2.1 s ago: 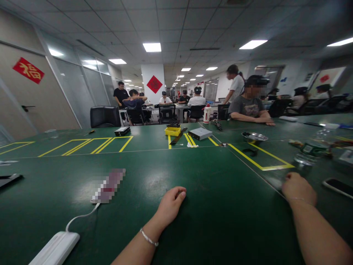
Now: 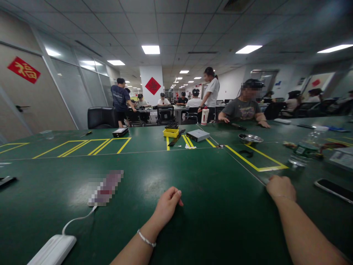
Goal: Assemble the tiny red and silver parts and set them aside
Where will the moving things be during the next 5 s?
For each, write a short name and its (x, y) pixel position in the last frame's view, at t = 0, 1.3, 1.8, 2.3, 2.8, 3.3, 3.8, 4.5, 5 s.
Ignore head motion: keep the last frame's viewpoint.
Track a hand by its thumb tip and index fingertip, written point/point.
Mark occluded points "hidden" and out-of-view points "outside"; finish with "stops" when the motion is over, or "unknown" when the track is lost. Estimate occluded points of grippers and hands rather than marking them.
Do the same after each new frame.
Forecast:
left hand: (180, 192)/(182, 200) (177, 187)/(181, 196) (181, 194)/(181, 192) stops
right hand: (271, 181)/(268, 180) (189, 189)/(186, 189) (188, 193)/(186, 192) (188, 190)/(187, 191) (188, 192)/(187, 191) (187, 193)/(185, 195) (189, 190)/(185, 194) (188, 195)/(187, 192) (189, 194)/(187, 192)

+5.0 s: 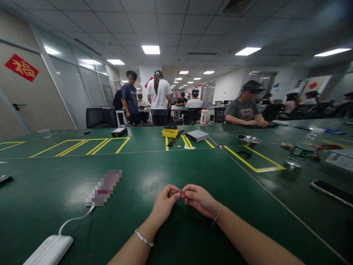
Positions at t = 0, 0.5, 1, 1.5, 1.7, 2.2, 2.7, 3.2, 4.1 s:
left hand: (180, 194)/(179, 193) (178, 192)/(178, 193) (180, 193)/(179, 193) (178, 194)/(178, 192) (175, 189)/(178, 192) (179, 199)/(178, 194) (177, 190)/(179, 195) (179, 195)/(179, 194) (175, 188)/(179, 197)
right hand: (187, 194)/(185, 192) (187, 201)/(186, 194) (186, 199)/(185, 194) (187, 191)/(184, 194) (187, 199)/(185, 193) (187, 193)/(184, 193) (187, 190)/(184, 194) (188, 188)/(184, 193) (187, 201)/(186, 195)

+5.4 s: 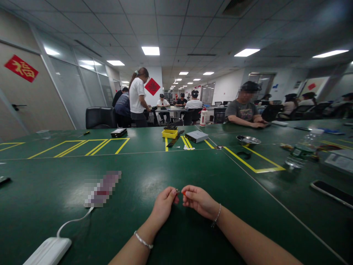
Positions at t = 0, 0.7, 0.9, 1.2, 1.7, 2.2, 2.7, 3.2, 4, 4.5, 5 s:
left hand: (175, 191)/(178, 198) (178, 197)/(178, 193) (178, 194)/(179, 190) (177, 192)/(179, 190) (178, 195)/(179, 193) (175, 189)/(179, 197) (179, 200)/(178, 195) (179, 195)/(179, 195) (179, 199)/(177, 196) (176, 190)/(179, 193) (179, 197)/(177, 194)

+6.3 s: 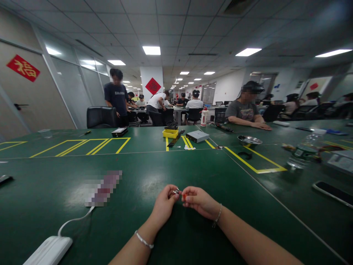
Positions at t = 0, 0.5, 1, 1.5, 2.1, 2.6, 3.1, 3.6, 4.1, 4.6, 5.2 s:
right hand: (187, 200)/(185, 196) (187, 196)/(184, 196) (187, 195)/(185, 196) (187, 197)/(185, 196) (188, 202)/(186, 196) (188, 196)/(185, 195) (187, 192)/(184, 195) (188, 200)/(186, 196) (187, 194)/(184, 195) (187, 199)/(185, 196) (187, 198)/(184, 195)

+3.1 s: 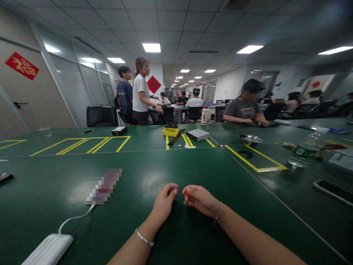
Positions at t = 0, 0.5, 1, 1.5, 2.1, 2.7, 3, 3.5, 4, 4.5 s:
right hand: (188, 190)/(184, 194) (188, 198)/(186, 194) (187, 192)/(184, 193) (188, 197)/(185, 194) (187, 196)/(184, 193) (187, 200)/(185, 194) (188, 190)/(184, 193) stops

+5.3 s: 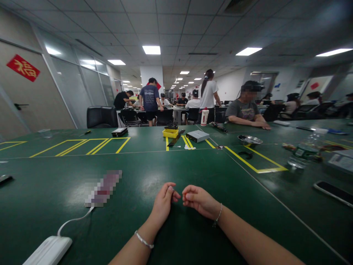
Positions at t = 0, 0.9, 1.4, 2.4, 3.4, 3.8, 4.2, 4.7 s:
tiny silver metal part: (173, 188) (175, 188) (177, 192) (173, 189) (181, 193) hidden hidden hidden
left hand: (173, 187)/(176, 185) (178, 192)/(178, 188) (179, 196)/(178, 190) (179, 193)/(177, 186) (181, 198)/(182, 194) (183, 200)/(183, 197) (180, 197)/(182, 195) (182, 200)/(182, 198)
right hand: (187, 198)/(185, 194) (187, 198)/(185, 196) (187, 198)/(185, 195) (188, 193)/(185, 193) (185, 192)/(182, 189) (184, 195)/(182, 193) (183, 197)/(178, 193) (182, 201)/(179, 198)

